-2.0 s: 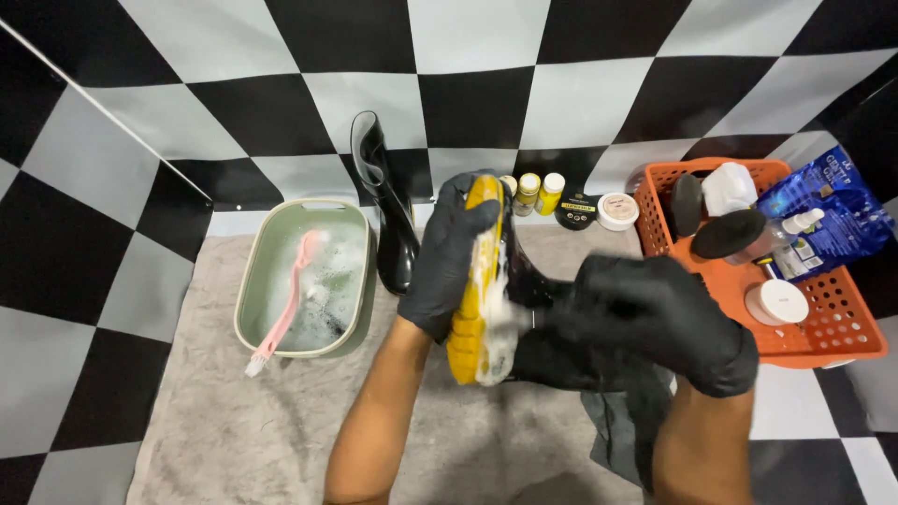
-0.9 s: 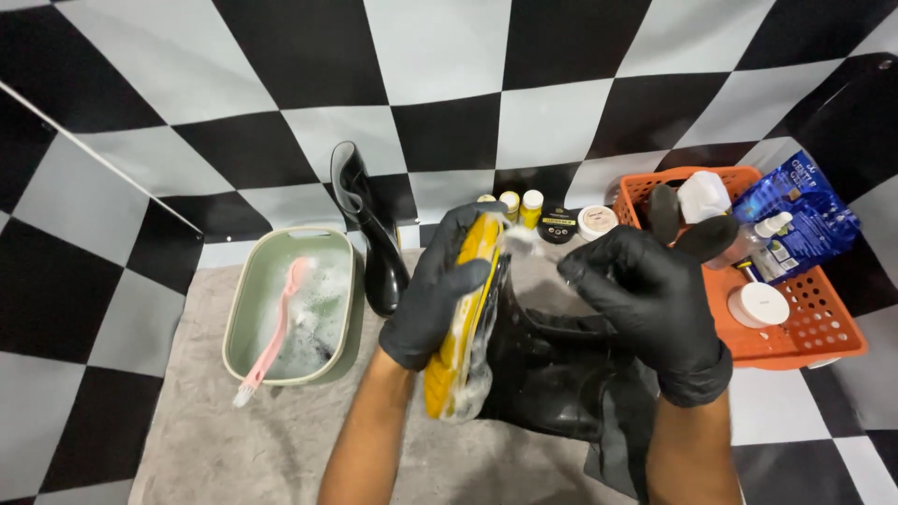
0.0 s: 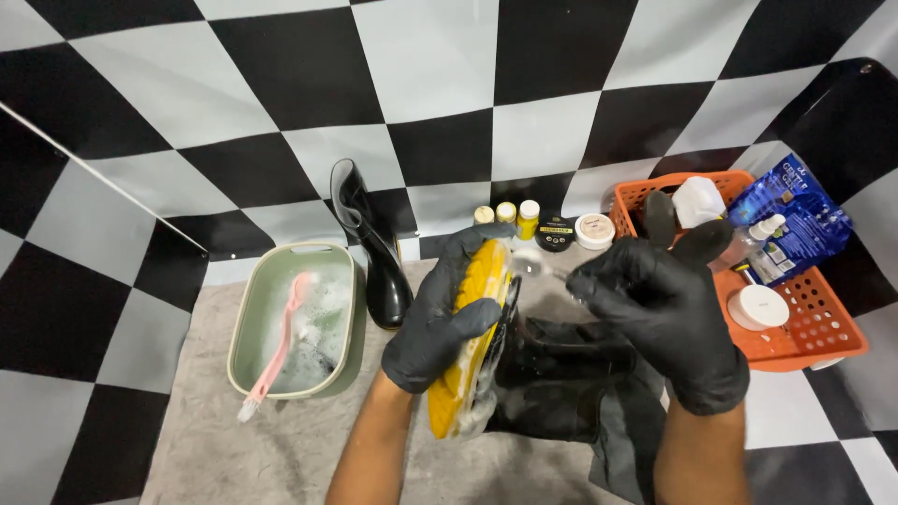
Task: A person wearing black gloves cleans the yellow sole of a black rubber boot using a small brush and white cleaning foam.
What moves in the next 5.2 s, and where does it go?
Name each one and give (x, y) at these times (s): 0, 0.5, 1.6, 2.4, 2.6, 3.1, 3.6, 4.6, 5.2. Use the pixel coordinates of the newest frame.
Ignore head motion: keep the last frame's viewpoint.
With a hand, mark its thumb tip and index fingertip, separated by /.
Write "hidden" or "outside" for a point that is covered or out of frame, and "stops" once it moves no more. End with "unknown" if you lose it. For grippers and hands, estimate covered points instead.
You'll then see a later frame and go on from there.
black rubber boot with yellow sole: (522, 368) (514, 374) (518, 363) (512, 364) (510, 362) (504, 346) (498, 331) (513, 355) (517, 352)
small toothbrush with white bristles: (564, 276) (566, 335) (545, 251) (504, 333) (497, 329) (502, 352) (509, 340) (522, 343) (533, 292)
left hand: (496, 305)/(506, 232) (483, 307)/(499, 230) (486, 287)/(486, 213) (475, 250)/(468, 219) (474, 247)/(468, 217) (479, 242)/(472, 216) (445, 241)/(448, 216) (476, 254)/(477, 219) (480, 257)/(485, 217)
right hand: (576, 284)/(586, 284) (589, 329)/(593, 338) (559, 262)/(569, 264) (515, 342)/(533, 334) (514, 334)/(533, 331) (520, 356)/(540, 351) (534, 347)/(547, 344) (542, 353)/(564, 353) (549, 301)/(567, 303)

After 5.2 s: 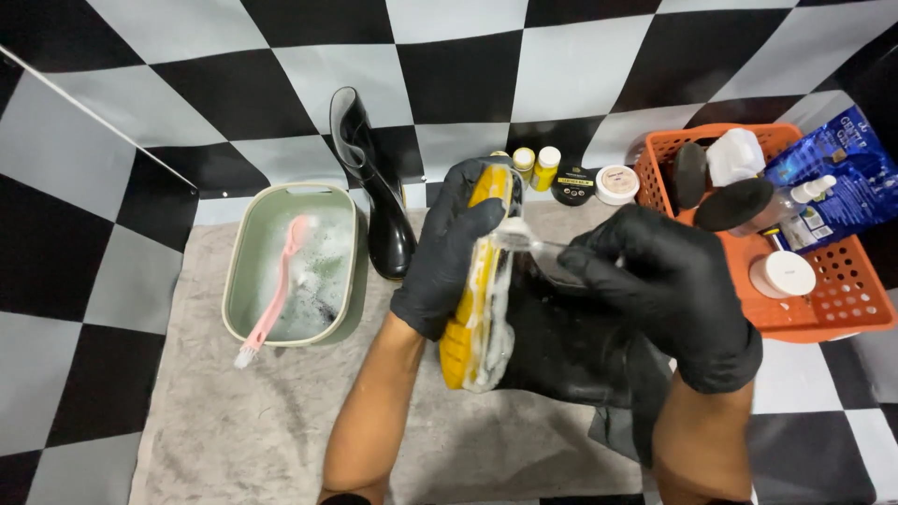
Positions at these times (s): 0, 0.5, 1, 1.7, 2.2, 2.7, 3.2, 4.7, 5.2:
small toothbrush with white bristles: (553, 248) (528, 292) (519, 282) (534, 271) (539, 246) (521, 261) (514, 269) (522, 250) (522, 234)
left hand: (497, 206)/(504, 160) (476, 197)/(477, 162) (468, 195)/(472, 164) (485, 194)/(485, 158) (489, 187)/(482, 163) (481, 206)/(494, 189) (493, 229)/(493, 205) (470, 211)/(487, 203) (464, 204)/(485, 198)
right hand: (570, 259)/(591, 262) (552, 304)/(580, 309) (545, 289)/(560, 296) (558, 281)/(580, 284) (549, 258)/(563, 251) (527, 269)/(532, 247) (523, 286)/(526, 265) (524, 254)/(524, 236) (517, 246)/(521, 231)

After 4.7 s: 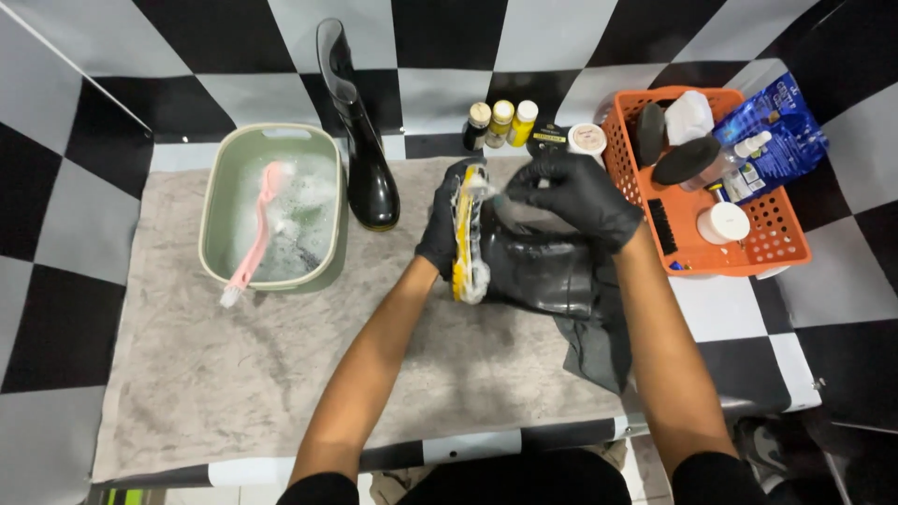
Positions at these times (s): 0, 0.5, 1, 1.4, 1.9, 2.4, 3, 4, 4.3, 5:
small toothbrush with white bristles: (508, 192) (509, 176) (520, 162) (505, 188) (499, 188) (495, 210) (497, 235) (506, 245) (492, 252) (494, 217)
right hand: (511, 195)/(511, 179) (503, 188)/(508, 174) (524, 173)/(526, 159) (505, 195)/(506, 184) (502, 194)/(503, 179) (503, 222)/(508, 205) (506, 241)/(505, 220) (506, 258)/(505, 237) (496, 260)/(495, 242) (502, 231)/(515, 217)

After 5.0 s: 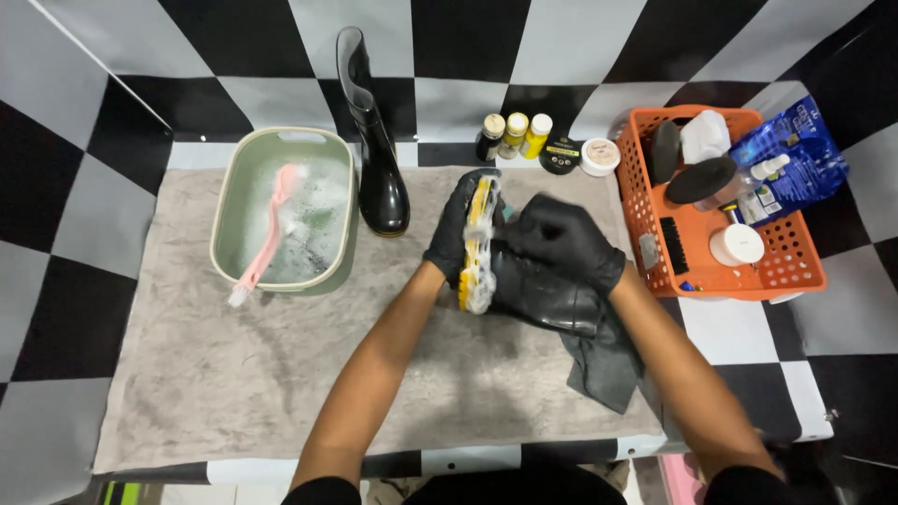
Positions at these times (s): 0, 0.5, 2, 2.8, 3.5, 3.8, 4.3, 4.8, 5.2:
small toothbrush with white bristles: (502, 231) (513, 210) (521, 221) (517, 251) (512, 280) (506, 285) (512, 245) (518, 198) (518, 205)
right hand: (509, 246)/(523, 232) (522, 213)/(523, 204) (524, 215)/(540, 226) (517, 255)/(538, 252) (516, 293)/(527, 278) (519, 304)/(527, 289) (517, 262)/(530, 250) (528, 207)/(542, 202) (528, 212)/(535, 204)

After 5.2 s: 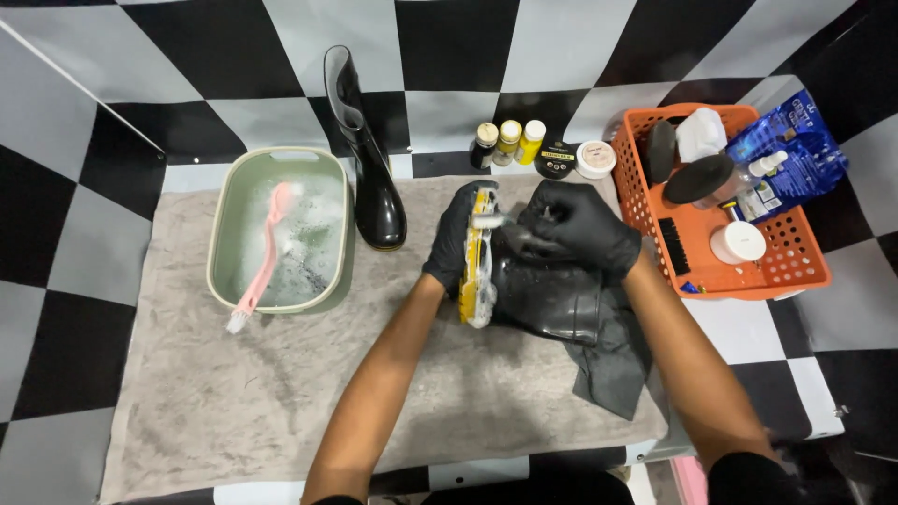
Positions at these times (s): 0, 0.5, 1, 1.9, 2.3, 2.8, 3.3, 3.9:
small toothbrush with white bristles: (511, 220) (522, 197) (510, 211) (506, 230) (506, 235) (506, 272) (504, 271) (507, 291)
left hand: (473, 191)/(487, 180) (484, 209)/(481, 186) (501, 217)/(489, 188) (487, 203)/(493, 185) (475, 193)/(491, 183) (466, 193)/(485, 185) (472, 192)/(494, 190) (477, 197)/(492, 185)
right hand: (520, 226)/(527, 219) (519, 201)/(524, 198) (519, 218)/(522, 208) (514, 243)/(519, 230) (516, 246)/(522, 237) (510, 280)/(517, 266) (520, 278)/(527, 267) (508, 299)/(517, 286)

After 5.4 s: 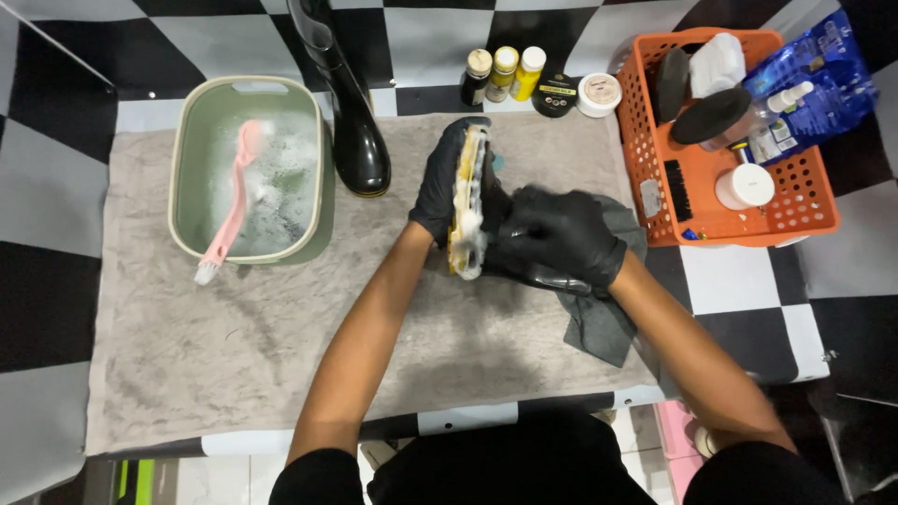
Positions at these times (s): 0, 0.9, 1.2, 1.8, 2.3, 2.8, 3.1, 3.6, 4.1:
small toothbrush with white bristles: (497, 236) (499, 195) (503, 193) (503, 183) (500, 176) (498, 190) (519, 122) (507, 153) (505, 166)
left hand: (462, 131)/(482, 120) (495, 171)/(481, 123) (461, 130)/(483, 122) (473, 144)/(480, 125) (465, 133)/(481, 120) (492, 157)/(483, 126) (493, 156)/(485, 125) (489, 157)/(483, 123) (455, 135)/(472, 124)
right hand: (498, 244)/(510, 231) (506, 208)/(520, 194) (503, 204)/(520, 190) (511, 189)/(515, 176) (506, 186)/(517, 174) (504, 195)/(518, 184) (526, 124)/(538, 124) (513, 155)/(520, 144) (511, 172)/(527, 166)

